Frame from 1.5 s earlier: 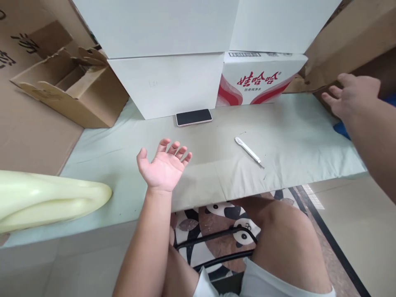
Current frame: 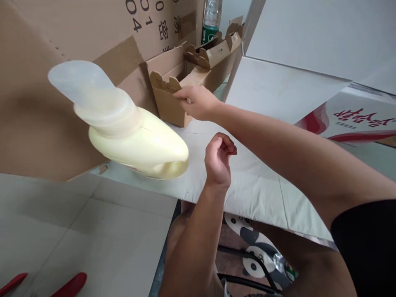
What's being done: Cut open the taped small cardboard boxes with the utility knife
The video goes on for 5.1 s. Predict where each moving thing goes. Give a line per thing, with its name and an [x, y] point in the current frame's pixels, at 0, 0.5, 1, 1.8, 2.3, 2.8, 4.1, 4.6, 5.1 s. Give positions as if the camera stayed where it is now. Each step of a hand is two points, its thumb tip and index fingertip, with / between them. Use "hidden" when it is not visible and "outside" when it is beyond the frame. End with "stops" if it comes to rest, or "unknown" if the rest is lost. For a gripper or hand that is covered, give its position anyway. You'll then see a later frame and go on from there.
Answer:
small brown cardboard box: [176, 87] [276, 152] [331, 197] [332, 202] [328, 190] [333, 191] [278, 139] [304, 158] [300, 158]
left hand: [218, 135]/[227, 147] [352, 194]/[377, 233] [296, 154]/[299, 139] [295, 164]/[300, 153] [318, 160]/[308, 149] [319, 164]/[316, 136] [258, 145]/[254, 158] [271, 161]/[267, 174] [296, 165]/[299, 154]
right hand: [184, 107]/[174, 107] [333, 182]/[329, 185] outside outside/[373, 223] [385, 196]/[382, 199] outside/[365, 210] unknown

